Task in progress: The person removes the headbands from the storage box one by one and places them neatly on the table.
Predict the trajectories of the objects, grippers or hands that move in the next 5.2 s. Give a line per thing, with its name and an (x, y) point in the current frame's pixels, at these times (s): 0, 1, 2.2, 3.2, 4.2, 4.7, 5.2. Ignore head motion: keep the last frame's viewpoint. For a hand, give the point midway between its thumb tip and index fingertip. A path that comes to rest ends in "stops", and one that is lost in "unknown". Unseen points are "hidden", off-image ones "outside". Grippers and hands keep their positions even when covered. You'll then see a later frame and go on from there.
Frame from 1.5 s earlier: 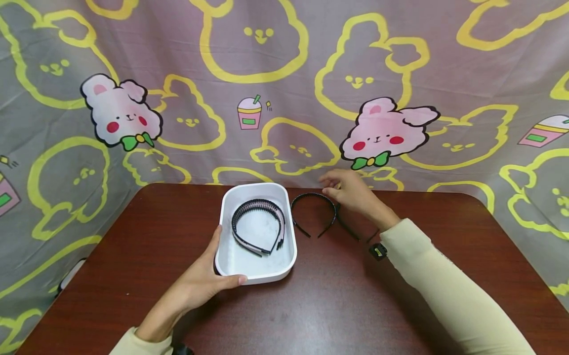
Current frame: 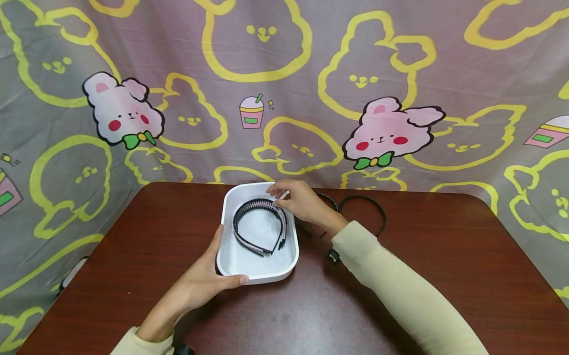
right hand: (270, 198) (263, 196) (259, 200) (257, 200) (259, 200) (259, 197) (261, 193)

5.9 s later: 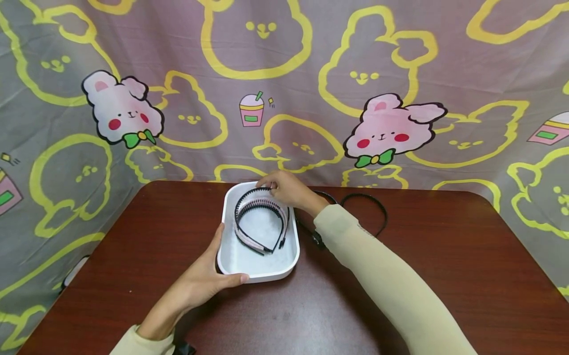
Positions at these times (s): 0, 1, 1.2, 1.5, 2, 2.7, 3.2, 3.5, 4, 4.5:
black toothed headband: (260, 188) (262, 183) (265, 181) (273, 179) (286, 177) (316, 176) (345, 174) (360, 175) (379, 180) (398, 187)
right hand: (264, 189) (266, 183) (269, 182) (277, 181) (291, 178) (323, 178) (353, 176) (366, 178) (386, 181) (404, 188)

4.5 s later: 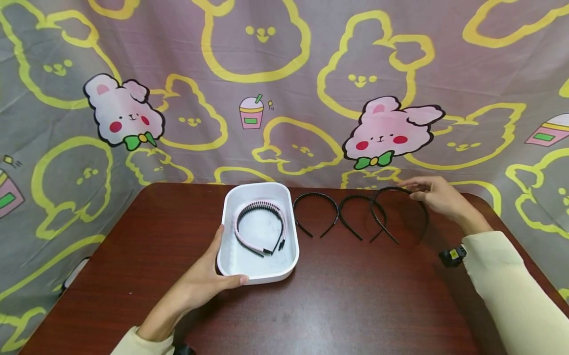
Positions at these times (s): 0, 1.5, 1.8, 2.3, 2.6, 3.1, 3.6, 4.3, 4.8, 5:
black toothed headband: (397, 188) (414, 199) (413, 199) stops
right hand: (403, 189) (422, 200) stops

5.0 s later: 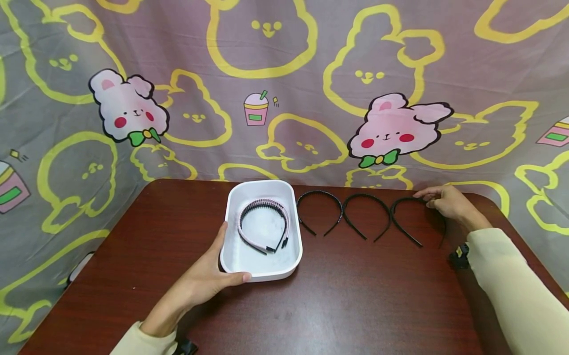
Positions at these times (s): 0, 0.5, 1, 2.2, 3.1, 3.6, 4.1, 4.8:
right hand: (424, 201) (424, 200) (419, 194) (391, 189) (353, 194) (326, 197) (303, 197) (280, 196)

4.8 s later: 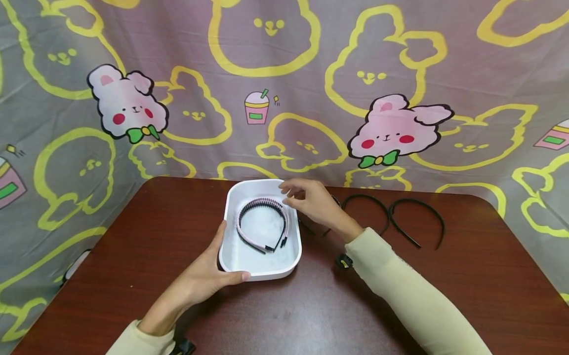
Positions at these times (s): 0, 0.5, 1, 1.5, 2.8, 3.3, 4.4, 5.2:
pink headband with black tips: (262, 199) (262, 199) (262, 199) (262, 199) (262, 199) (262, 198) (262, 193) (259, 184)
right hand: (280, 196) (270, 194) (264, 195) (262, 195) (260, 197) (260, 198) (263, 194) (264, 185)

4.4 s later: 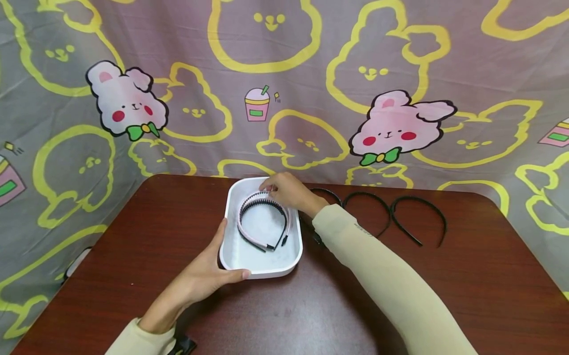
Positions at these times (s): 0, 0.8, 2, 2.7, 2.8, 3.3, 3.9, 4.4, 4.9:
pink headband with black tips: (262, 191) (259, 182) (298, 182) (327, 194) (329, 196) (336, 210) (330, 225) (327, 231) (325, 233)
right hand: (264, 192) (264, 183) (304, 183) (336, 197) (338, 199) (345, 214) (338, 228) (333, 234) (333, 237)

